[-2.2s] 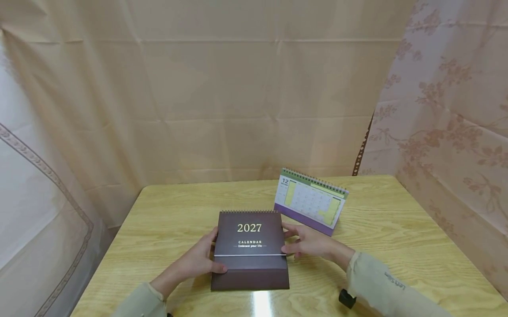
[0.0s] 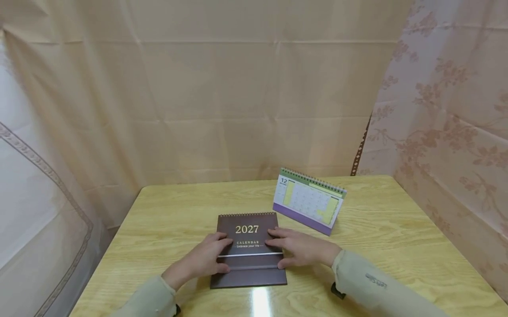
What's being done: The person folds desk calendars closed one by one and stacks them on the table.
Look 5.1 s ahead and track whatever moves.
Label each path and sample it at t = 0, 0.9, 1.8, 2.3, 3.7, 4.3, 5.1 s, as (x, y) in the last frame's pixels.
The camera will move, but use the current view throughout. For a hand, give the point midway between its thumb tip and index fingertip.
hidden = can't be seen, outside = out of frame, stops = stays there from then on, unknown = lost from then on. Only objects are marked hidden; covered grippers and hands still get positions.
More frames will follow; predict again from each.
left hand: (232, 254) (233, 257) (234, 258) (233, 257) (267, 190) (285, 169) (289, 173)
right hand: (273, 253) (272, 254) (272, 254) (272, 254) (346, 214) (346, 201) (343, 197)

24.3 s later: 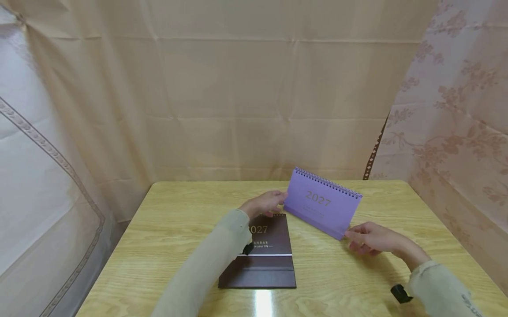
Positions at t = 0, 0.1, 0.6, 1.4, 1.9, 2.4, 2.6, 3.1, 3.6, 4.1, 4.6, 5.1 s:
purple 2027 desk calendar: (321, 204) (321, 204) (322, 203) (324, 203) (324, 203) (324, 203) (323, 203) (324, 204) (323, 203) (322, 202) (320, 197) (312, 195)
left hand: (288, 195) (288, 194) (294, 189) (294, 194) (294, 195) (293, 197) (293, 197) (293, 198) (291, 202) (289, 201) (285, 198) (275, 199)
right hand: (347, 236) (347, 234) (340, 226) (343, 225) (342, 224) (342, 224) (342, 225) (342, 225) (343, 227) (343, 228) (342, 221) (335, 216)

